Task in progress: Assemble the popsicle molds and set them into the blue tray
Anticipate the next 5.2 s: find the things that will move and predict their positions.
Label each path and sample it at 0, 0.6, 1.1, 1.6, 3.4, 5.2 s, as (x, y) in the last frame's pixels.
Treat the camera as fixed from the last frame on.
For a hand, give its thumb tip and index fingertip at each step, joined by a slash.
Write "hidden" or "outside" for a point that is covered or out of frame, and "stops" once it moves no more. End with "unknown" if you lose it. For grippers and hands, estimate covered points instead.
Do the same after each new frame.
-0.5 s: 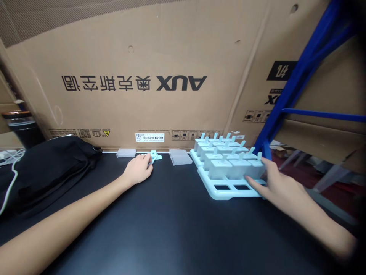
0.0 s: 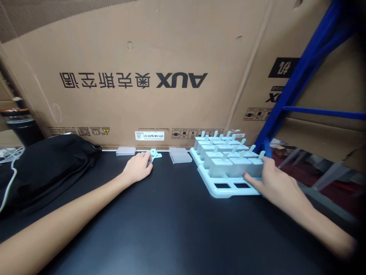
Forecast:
clear popsicle mold cup: (255, 170) (274, 155) (205, 150) (163, 147) hidden (183, 166)
blue popsicle stick lid: (257, 160) (288, 145) (162, 142) (158, 146) (155, 152) hidden
left hand: (151, 163)/(150, 162) (150, 163)/(151, 159) (150, 162)/(150, 160) (150, 163)/(149, 156) (154, 161)/(150, 153) (157, 158)/(154, 157)
right hand: (245, 170)/(261, 158) (259, 152)/(291, 142) (168, 148)/(164, 139) (158, 152)/(164, 147) unknown

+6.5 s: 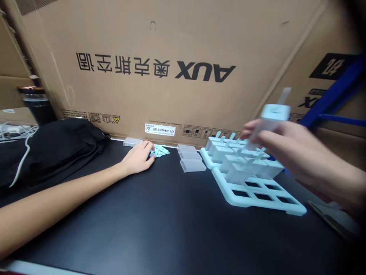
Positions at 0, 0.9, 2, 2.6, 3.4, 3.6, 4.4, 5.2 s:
clear popsicle mold cup: (263, 132) hidden (182, 145) (187, 145) stops
clear popsicle mold cup: (236, 176) (236, 176) (236, 176) (236, 176) (239, 175) (240, 176) hidden (171, 141)
blue popsicle stick lid: (276, 112) (161, 142) hidden hidden hidden hidden hidden hidden
blue popsicle stick lid: (242, 167) (242, 167) (242, 167) (242, 167) (244, 167) (246, 168) hidden (164, 139)
left hand: (155, 155)/(155, 152) (153, 154)/(152, 152) (166, 157)/(173, 154) (183, 163)/(187, 159) (183, 163)/(187, 156) (183, 162)/(186, 156) (158, 161)/(161, 156) (152, 160)/(152, 152)
right hand: (252, 135)/(244, 131) (156, 142)/(166, 134) (185, 151)/(182, 144) (253, 170)/(279, 173) (226, 176)/(248, 191) (226, 176)/(249, 192) unknown

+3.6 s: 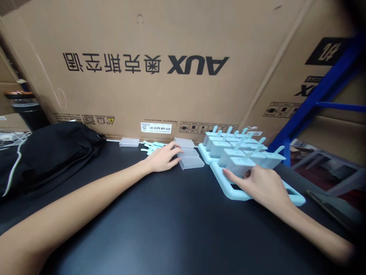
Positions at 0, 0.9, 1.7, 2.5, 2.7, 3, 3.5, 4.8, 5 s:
clear popsicle mold cup: (237, 170) hidden (167, 138) (188, 147) (183, 147) (183, 148) (184, 147) stops
blue popsicle stick lid: (242, 161) hidden (160, 136) (159, 147) hidden hidden hidden hidden hidden
left hand: (180, 159)/(183, 153) (154, 160)/(157, 154) (148, 158)/(148, 150) (149, 159)/(150, 152) stops

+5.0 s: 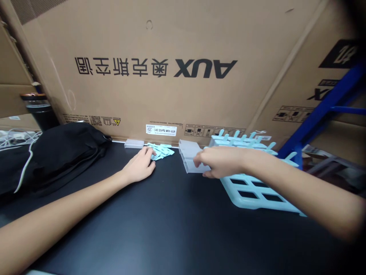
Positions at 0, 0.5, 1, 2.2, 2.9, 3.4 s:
clear popsicle mold cup: hidden hidden (282, 171) (258, 130) (172, 136) hidden
blue popsicle stick lid: hidden hidden (286, 162) (261, 113) (166, 135) (164, 149)
right hand: (208, 172)/(199, 166) (221, 166)/(226, 164) (267, 169)/(280, 171) (238, 136)/(233, 136) (164, 145)/(170, 133) unknown

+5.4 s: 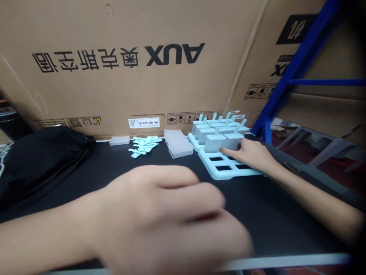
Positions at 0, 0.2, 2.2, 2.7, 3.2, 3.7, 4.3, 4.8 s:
clear popsicle mold cup: (232, 144) (232, 144) (145, 127) (110, 147) (116, 147) stops
clear popsicle mold cup: (213, 145) (213, 145) (213, 145) (213, 145) (213, 145) (214, 146) (216, 143) (187, 135)
blue popsicle stick lid: (234, 135) (234, 136) (149, 139) hidden hidden hidden hidden hidden
blue popsicle stick lid: (216, 137) (216, 137) (216, 137) (216, 137) (216, 137) (217, 138) (219, 135) (185, 131)
left hand: outside/(202, 265) (162, 180)/(159, 186) (124, 142)/(121, 138) (105, 141)/(107, 138) (111, 143)/(115, 141) (112, 143)/(117, 141) (113, 142)/(118, 141) (120, 142)/(121, 141)
right hand: (221, 147)/(238, 153) (221, 148)/(236, 153) (140, 133)/(142, 125) (110, 151)/(116, 145) (215, 120)/(222, 116) (204, 150)/(221, 153) (206, 148)/(221, 154) unknown

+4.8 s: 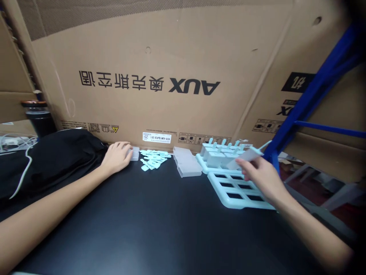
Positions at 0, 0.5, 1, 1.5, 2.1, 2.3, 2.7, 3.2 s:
clear popsicle mold cup: (198, 155) (174, 144) (162, 143) (153, 146) (126, 148) (125, 148) (131, 148) (131, 148)
blue popsicle stick lid: (196, 151) (168, 143) (168, 162) stops
left hand: (133, 152)/(134, 151) (140, 162)/(143, 163) (135, 156)/(133, 149) (132, 155)/(127, 150) (132, 154)/(125, 143) stops

